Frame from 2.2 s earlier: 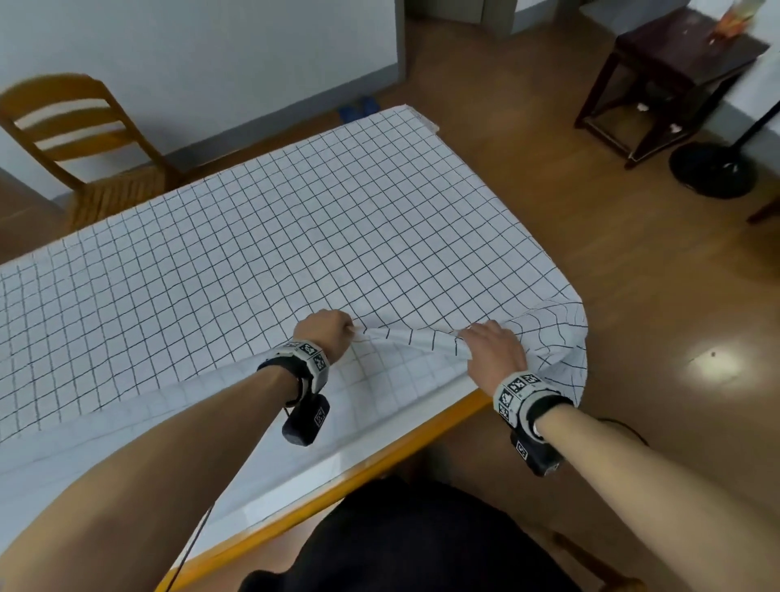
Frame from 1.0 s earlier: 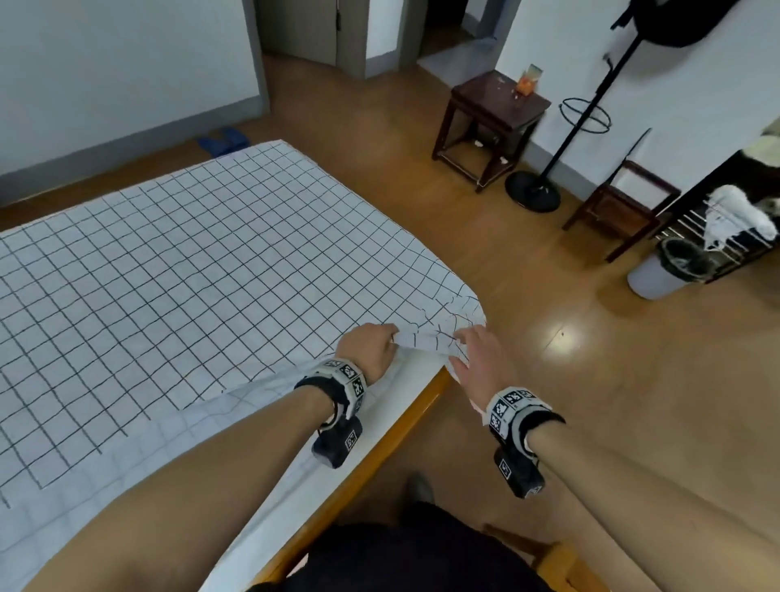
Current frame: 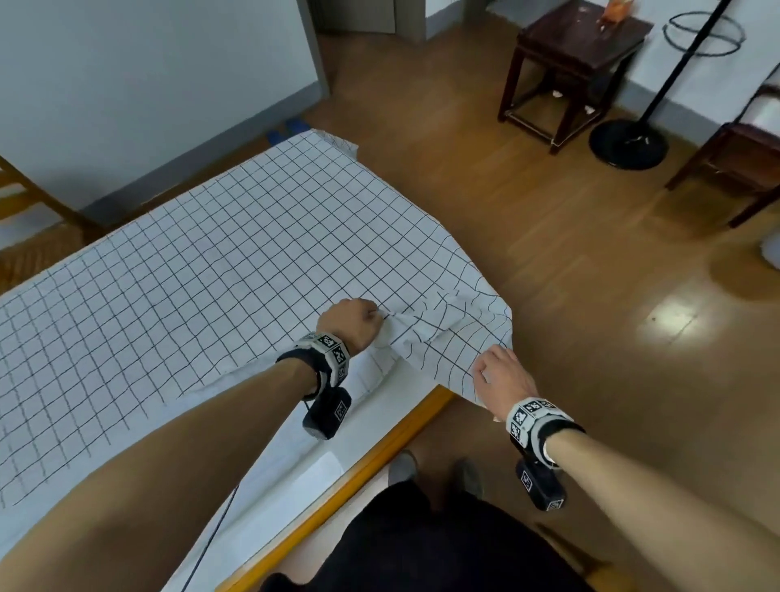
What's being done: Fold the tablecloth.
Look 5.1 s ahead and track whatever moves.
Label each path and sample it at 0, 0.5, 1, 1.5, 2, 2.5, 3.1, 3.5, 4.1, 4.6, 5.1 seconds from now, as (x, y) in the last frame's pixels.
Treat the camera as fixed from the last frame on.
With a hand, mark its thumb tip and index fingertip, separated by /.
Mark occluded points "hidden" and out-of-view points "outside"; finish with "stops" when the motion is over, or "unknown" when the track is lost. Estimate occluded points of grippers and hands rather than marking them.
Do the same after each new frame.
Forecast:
white grid-patterned tablecloth: (201, 293) (231, 278) (221, 276) (210, 277) (187, 283) (195, 283) (239, 280) (283, 262) (309, 247) (336, 235) (322, 217)
left hand: (377, 313)/(372, 327) (410, 351)/(439, 333) (419, 314)/(416, 323) (402, 298)/(387, 316) (357, 283)/(356, 300) (340, 270)/(336, 252) (420, 294)/(426, 249) (453, 272)/(448, 232) (446, 271)/(451, 242) (450, 256)/(449, 250) (441, 195)/(440, 195)
right hand: (476, 369)/(477, 374) (435, 396)/(458, 362) (492, 360)/(495, 361) (566, 308)/(558, 308) (510, 210)/(502, 212) (461, 177)/(456, 182) (457, 205)/(454, 207) (486, 208)/(476, 194) (501, 258)/(504, 254) (533, 177)/(530, 175) (494, 194)/(486, 188)

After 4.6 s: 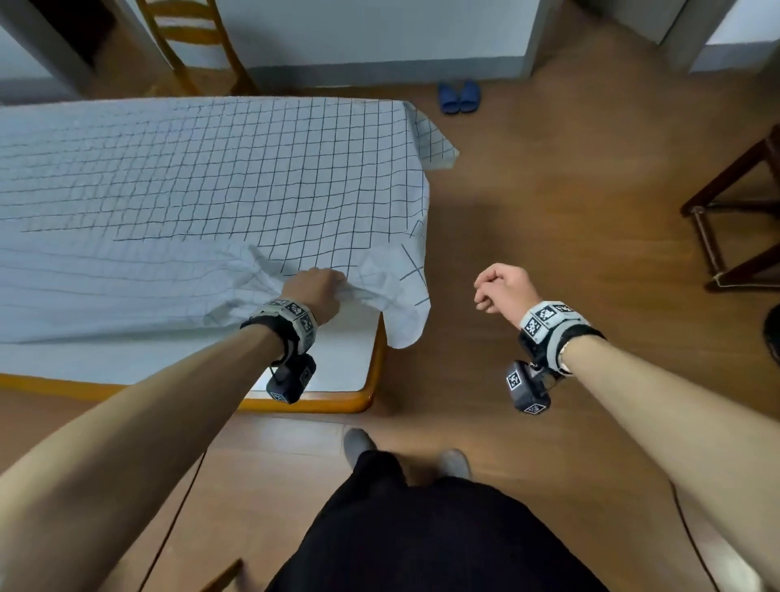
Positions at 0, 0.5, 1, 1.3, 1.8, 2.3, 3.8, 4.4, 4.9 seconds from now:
white grid-patterned tablecloth: (201, 207) (184, 196) (218, 201) (244, 203) (234, 213) (256, 208) (263, 203) (240, 204) (240, 196)
left hand: (326, 299)/(338, 294) (352, 239)/(350, 238) (350, 265)/(349, 266) (363, 293)/(370, 287) (360, 303)/(352, 271) (347, 277)/(345, 248) (389, 294)/(406, 281) (353, 297)/(375, 266) (379, 253)/(391, 239)
right hand: (485, 291)/(478, 287) (414, 276)/(429, 265) (490, 240)/(480, 245) (533, 248)/(525, 264) (485, 269)/(503, 275) (532, 260)/(527, 276) (493, 261)/(501, 252) (422, 290)/(421, 291) (420, 283)/(428, 269)

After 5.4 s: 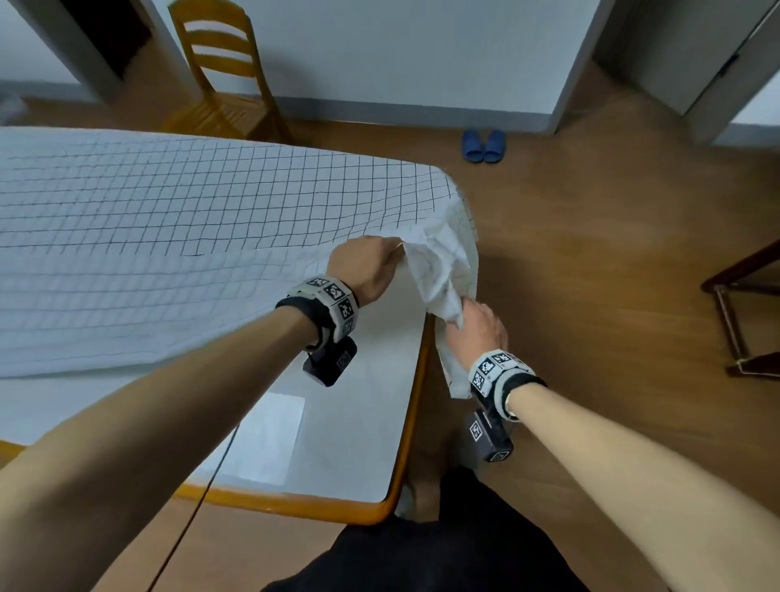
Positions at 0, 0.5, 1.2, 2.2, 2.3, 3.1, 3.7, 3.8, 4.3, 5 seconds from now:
white grid-patterned tablecloth: (201, 232) (273, 246) (277, 249) (183, 234) (183, 234) (183, 234) (183, 234) (183, 234) (183, 234) (200, 261)
left hand: (401, 244)/(391, 262) (392, 346)/(402, 338) (380, 402)/(402, 374) (267, 423)/(267, 388) (252, 446)/(247, 412) outside outside outside outside outside
right hand: (454, 319)/(453, 315) (563, 359)/(536, 331) (518, 403)/(511, 392) (368, 376)/(358, 362) (351, 386)/(340, 372) (103, 437)/(92, 420) outside outside outside outside

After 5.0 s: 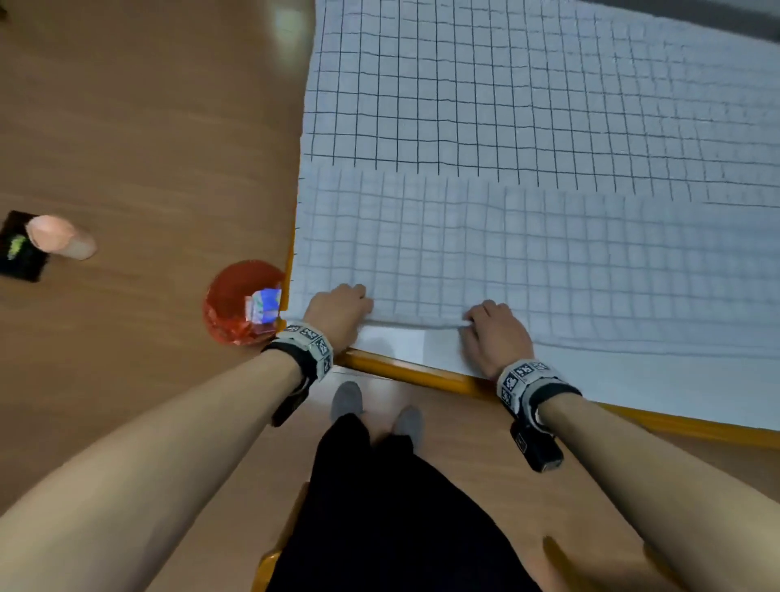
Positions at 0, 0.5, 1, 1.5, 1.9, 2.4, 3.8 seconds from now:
white grid-patterned tablecloth: (548, 189) (528, 189) (503, 176) (480, 183) stops
left hand: (348, 317)/(365, 310) (280, 333)/(294, 318) (228, 322)/(233, 297) (45, 219)/(60, 203) outside/(8, 151) outside outside
right hand: (466, 327)/(468, 321) (435, 350)/(437, 339) (359, 267)/(368, 282) (181, 198)/(197, 211) (123, 188)/(135, 187) (201, 52)/(218, 57) outside/(351, 9)

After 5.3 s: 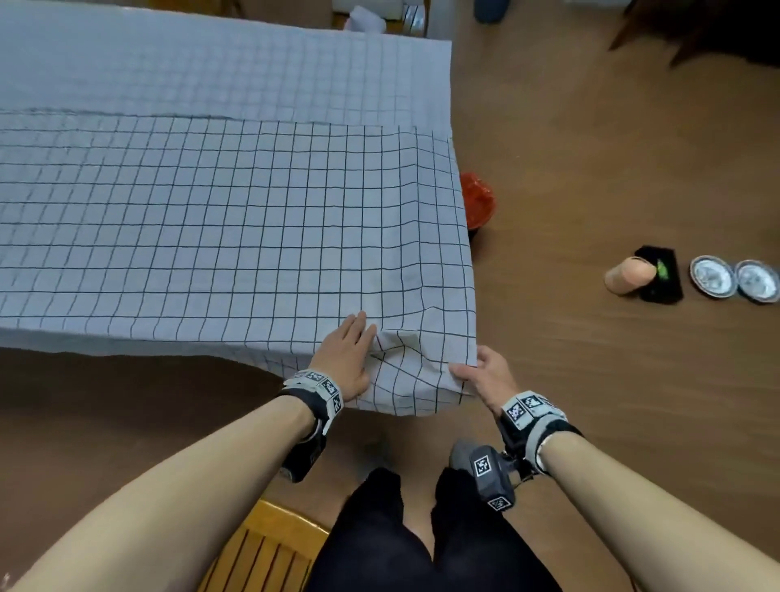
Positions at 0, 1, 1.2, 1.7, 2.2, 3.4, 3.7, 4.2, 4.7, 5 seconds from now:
white grid-patterned tablecloth: (232, 195) (132, 207) (117, 195) (93, 178) (127, 174) (147, 196) (165, 191) (158, 202) (140, 199) (163, 194)
left hand: (368, 370)/(373, 320) (351, 400)/(364, 379) (337, 389)/(341, 367) (275, 292)/(298, 274) (331, 240)/(327, 253) (287, 289)/(290, 274) (261, 285)/(281, 266) (195, 293)/(221, 282) (114, 295)/(102, 289) (110, 228)/(94, 227)
right hand: (451, 368)/(463, 351) (465, 341)/(462, 352) (481, 338)/(480, 297) (414, 311)/(429, 323) (411, 286)/(420, 273) (403, 203)/(412, 210) (396, 201)/(408, 174) (261, 262)/(261, 232) (271, 246)/(289, 240) (278, 234)/(292, 238)

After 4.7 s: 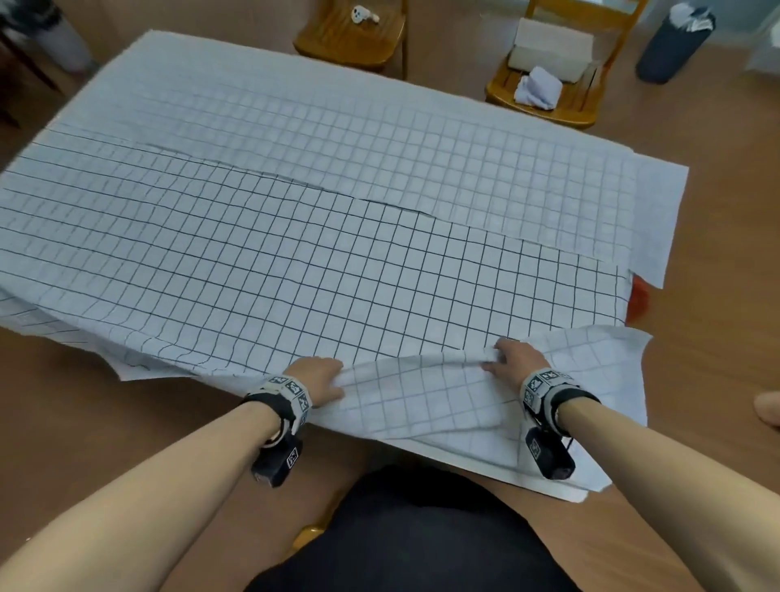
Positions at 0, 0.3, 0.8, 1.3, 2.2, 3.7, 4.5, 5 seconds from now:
white grid-patterned tablecloth: (317, 244) (351, 240) (351, 227) (381, 227) (443, 230) (298, 221) (221, 193) (124, 199)
left hand: (343, 392)/(333, 383) (357, 331)/(344, 328) (373, 297)/(365, 302) (376, 280)/(374, 279) (495, 296)/(492, 298) (366, 300)/(370, 268) (136, 357)/(129, 335) (36, 368)/(28, 343)
right hand: (484, 363)/(499, 357) (492, 352)/(507, 360) (532, 328)/(530, 340) (528, 354)/(546, 325) (625, 332)/(628, 306) (455, 311)/(460, 275) (231, 314)/(225, 287) (119, 320)/(119, 303)

